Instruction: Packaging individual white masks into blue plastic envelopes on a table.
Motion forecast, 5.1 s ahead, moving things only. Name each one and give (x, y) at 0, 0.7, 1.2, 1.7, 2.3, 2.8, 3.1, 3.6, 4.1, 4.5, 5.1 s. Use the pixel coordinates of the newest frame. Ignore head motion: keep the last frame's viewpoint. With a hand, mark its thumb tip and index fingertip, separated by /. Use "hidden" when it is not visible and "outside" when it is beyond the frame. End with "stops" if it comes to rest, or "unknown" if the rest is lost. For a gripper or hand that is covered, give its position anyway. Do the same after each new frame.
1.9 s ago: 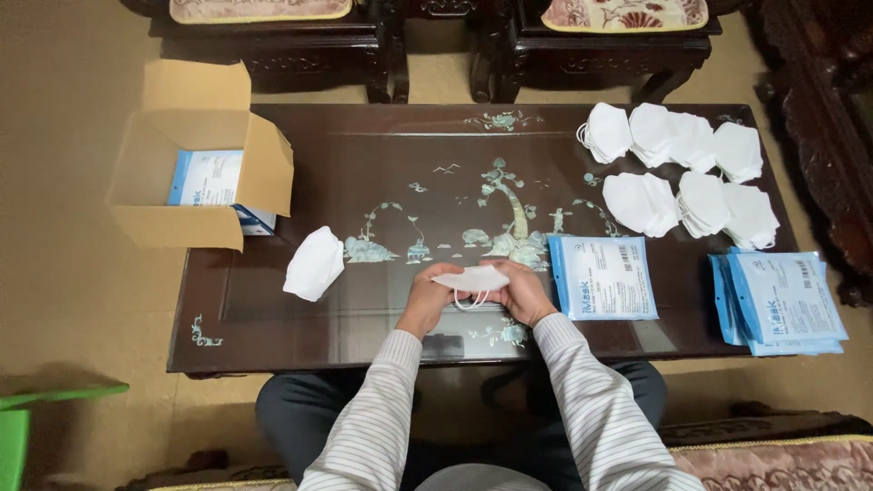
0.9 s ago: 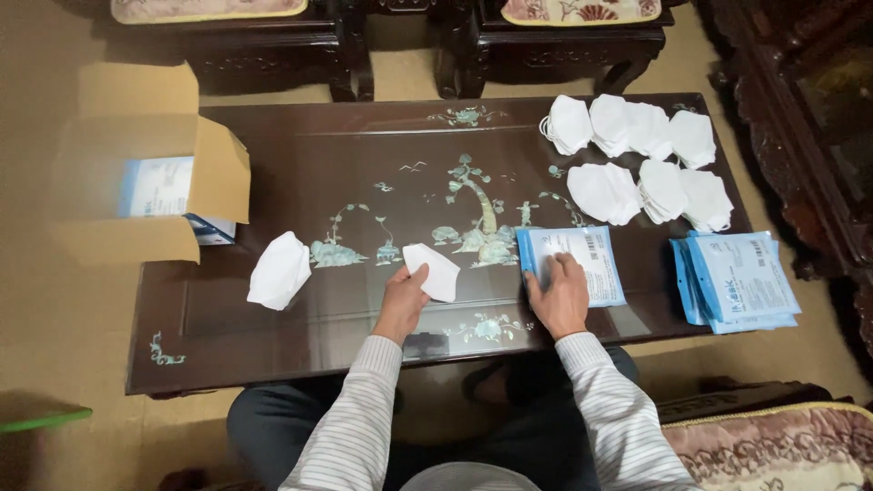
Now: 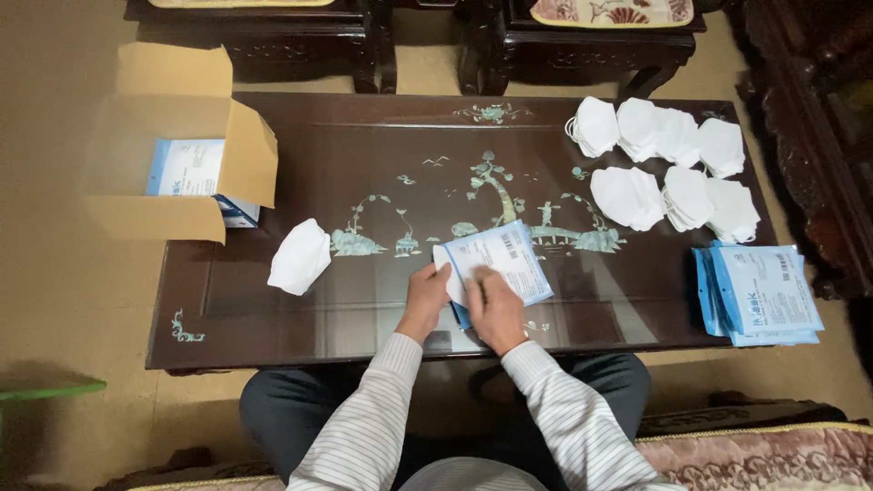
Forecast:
blue plastic envelope: (496, 269) (495, 267) (493, 267) (495, 271) (588, 266) stops
white folded mask: (299, 256) (299, 256) (299, 256) (299, 256) (299, 256) (299, 256) (303, 251) (306, 243) (449, 247) stops
left hand: (454, 262)/(451, 265) (489, 266)/(478, 267) (480, 264)/(469, 263) (466, 268)/(461, 283) (448, 279)/(444, 274) (359, 252)/(352, 250) (304, 269)/(269, 261) (303, 253)/(295, 255) (434, 254)/(433, 252) (440, 250)/(438, 252) (445, 263)/(443, 260)
right hand: (468, 282)/(474, 276) (490, 274)/(501, 243) (487, 275)/(495, 245) (480, 275)/(491, 247) (574, 263)/(590, 240) (575, 261)/(590, 239) (577, 262)/(590, 243) (573, 260)/(589, 240) (556, 259)/(570, 242) (454, 261)/(455, 263) (457, 263)/(454, 263)

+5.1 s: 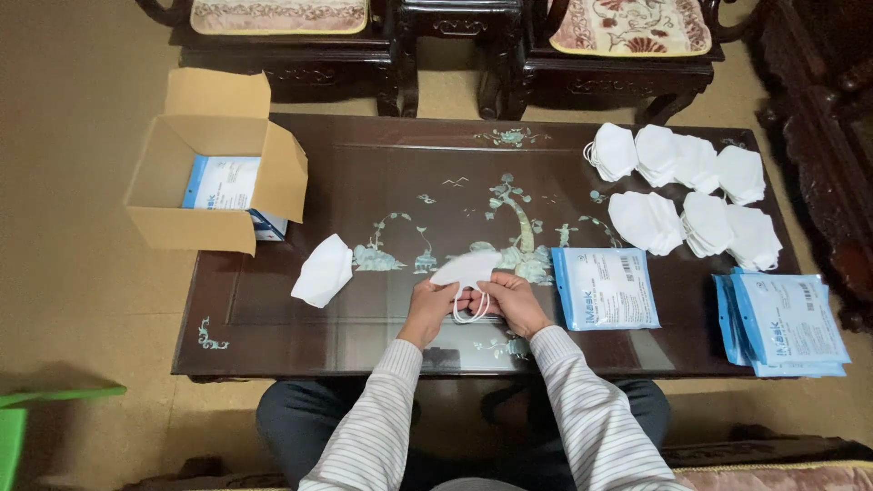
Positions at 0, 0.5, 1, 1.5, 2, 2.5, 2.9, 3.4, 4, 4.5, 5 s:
blue plastic envelope: (606, 288) (606, 288) (605, 285) (573, 283) (520, 283) (508, 284) (507, 285) (506, 286) (510, 289) (612, 291) (610, 290)
white folded mask: (467, 270) (460, 283) (465, 284) (490, 294) (480, 295) hidden hidden hidden hidden hidden hidden
left hand: (464, 283)/(462, 280) (455, 265)/(455, 269) (468, 272)/(462, 274) (489, 281)/(486, 283) (477, 286)/(471, 285) (493, 254)/(489, 266) (504, 284)/(492, 283) (500, 279)/(482, 279) (450, 273)/(443, 275) (448, 280)/(441, 273) (334, 284)/(302, 282)
right hand: (475, 284)/(472, 283) (476, 278)/(482, 273) (561, 286)/(583, 273) (559, 287)/(563, 287) (498, 292)/(499, 292) (507, 288)/(521, 259) (507, 290)/(518, 259) (504, 292)/(514, 260) (498, 293)/(513, 263) (602, 292)/(615, 269) (599, 290)/(614, 271)

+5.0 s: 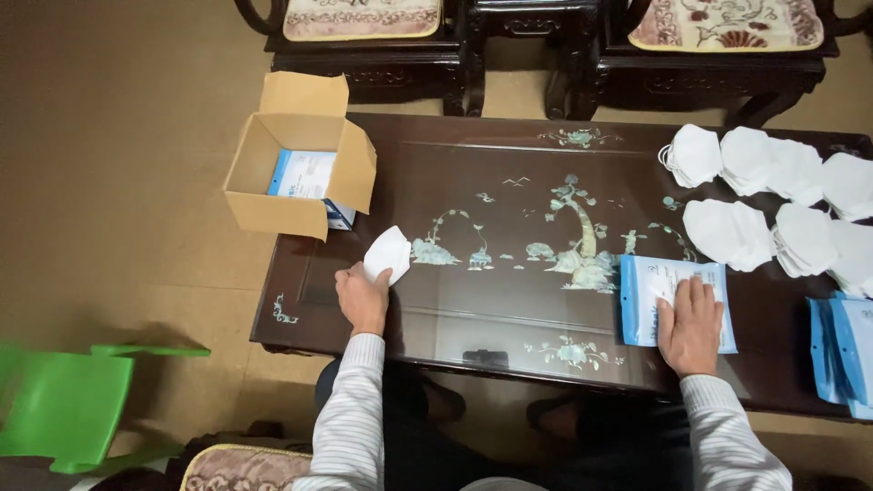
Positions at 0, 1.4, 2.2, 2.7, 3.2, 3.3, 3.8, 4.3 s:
blue plastic envelope: (677, 304) (677, 304) (677, 304) (677, 304) (677, 304) (677, 304) (675, 303) (578, 289)
white folded mask: (387, 255) (523, 279) (524, 270) (528, 299) (523, 283) (524, 282) (528, 290) (530, 294)
left hand: (390, 273)/(362, 268) (512, 274)/(505, 276) (524, 283)/(521, 284) (521, 288)/(522, 288) (523, 274)/(517, 275) (524, 274)/(519, 273) (528, 278)/(523, 278) (531, 292)/(528, 290)
right hand: (663, 302)/(682, 283) (545, 277)/(543, 277) (533, 285)/(532, 286) (548, 286)/(543, 283) (576, 275)/(581, 276) (624, 279)/(632, 270) (636, 302)/(645, 303) (552, 299)/(555, 300)

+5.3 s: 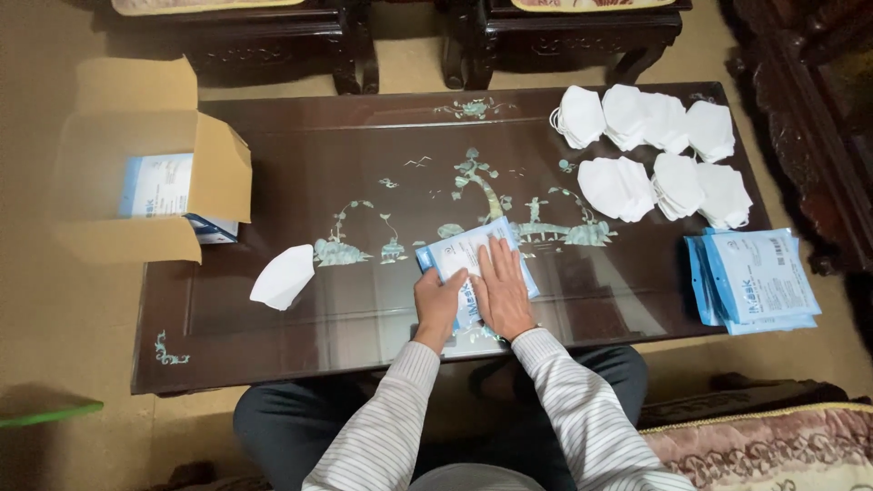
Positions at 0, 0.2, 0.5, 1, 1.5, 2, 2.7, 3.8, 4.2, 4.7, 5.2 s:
blue plastic envelope: (476, 269) (476, 268) (476, 269) (478, 274) (579, 265) stops
white folded mask: (282, 277) (282, 277) (282, 277) (282, 277) (282, 277) (285, 272) (341, 268) (440, 249) (445, 283) (437, 270) (442, 274)
left hand: (467, 271)/(457, 272) (466, 268)/(459, 268) (470, 262)/(444, 267) (419, 264)/(408, 265) (420, 278)/(417, 273) (286, 277)/(262, 267) (329, 283)/(317, 278) (439, 272)/(439, 272) (432, 277)/(436, 275) (436, 259)/(430, 259) (437, 263)/(435, 262)
right hand: (473, 278)/(480, 246) (472, 278)/(479, 246) (470, 279)/(476, 247) (463, 280)/(476, 247) (564, 264)/(580, 238) (564, 260)/(579, 235) (562, 256)/(584, 236) (446, 267)/(447, 272) (457, 270)/(455, 264) (488, 255)/(497, 244) (539, 271)/(554, 265)

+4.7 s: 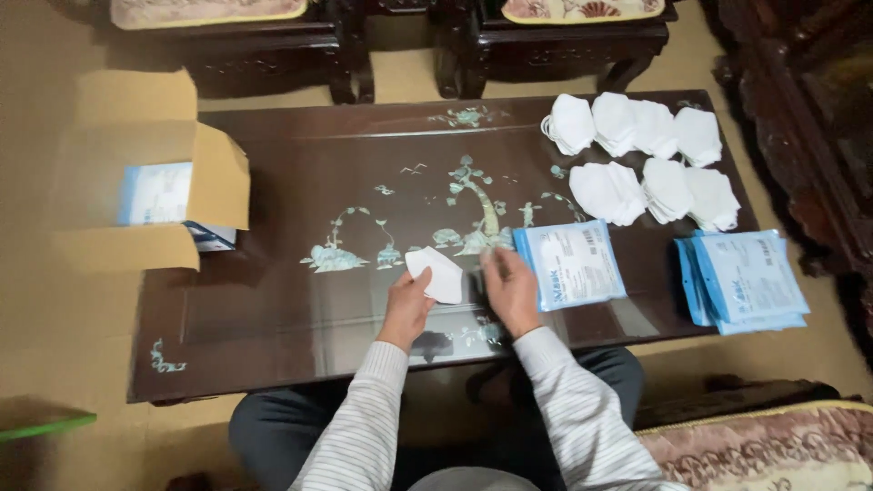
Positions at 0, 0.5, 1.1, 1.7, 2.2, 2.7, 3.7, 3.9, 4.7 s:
blue plastic envelope: (570, 265) (573, 264) (512, 268) (473, 281) (474, 276) (475, 276) (484, 271) (362, 204) (169, 194)
white folded mask: (435, 274) (440, 277) (472, 284) (436, 287) hidden hidden hidden hidden hidden
left hand: (433, 263)/(428, 263) (435, 266)/(433, 266) (466, 275)/(465, 276) (427, 252)/(452, 263) (475, 273)/(462, 273) (470, 266)/(443, 271) (457, 280)/(442, 275) (318, 228)/(317, 240) (201, 236)/(190, 229)
right hand: (485, 258)/(494, 248) (535, 273)/(550, 267) (497, 278)/(503, 278) (476, 278)/(487, 247) (474, 283)/(484, 249) (472, 282)/(481, 250) (511, 262)/(526, 241) (505, 274)/(528, 248) (507, 275)/(528, 250)

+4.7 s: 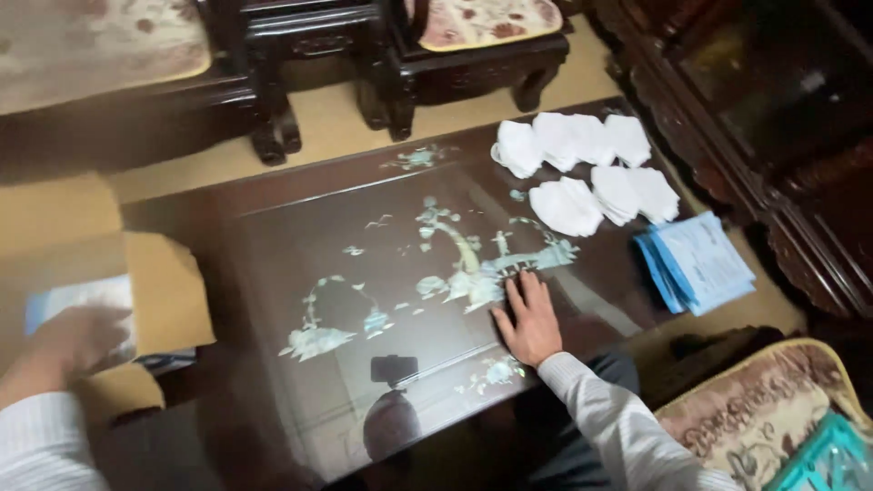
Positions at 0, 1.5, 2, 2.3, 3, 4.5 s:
stack of white masks: (566, 206) (521, 243) (435, 297) (280, 335) (241, 367) (244, 370)
left hand: (135, 351)/(118, 346) (369, 361)/(350, 351) (447, 309)/(416, 307) (285, 345)/(259, 352) (251, 374)/(252, 377) (431, 337)/(432, 332)
right hand: (495, 311)/(508, 280) (523, 242)/(540, 231) (443, 298)/(443, 290) (485, 303)/(496, 280) (491, 314)/(504, 285) (452, 324)/(447, 318)

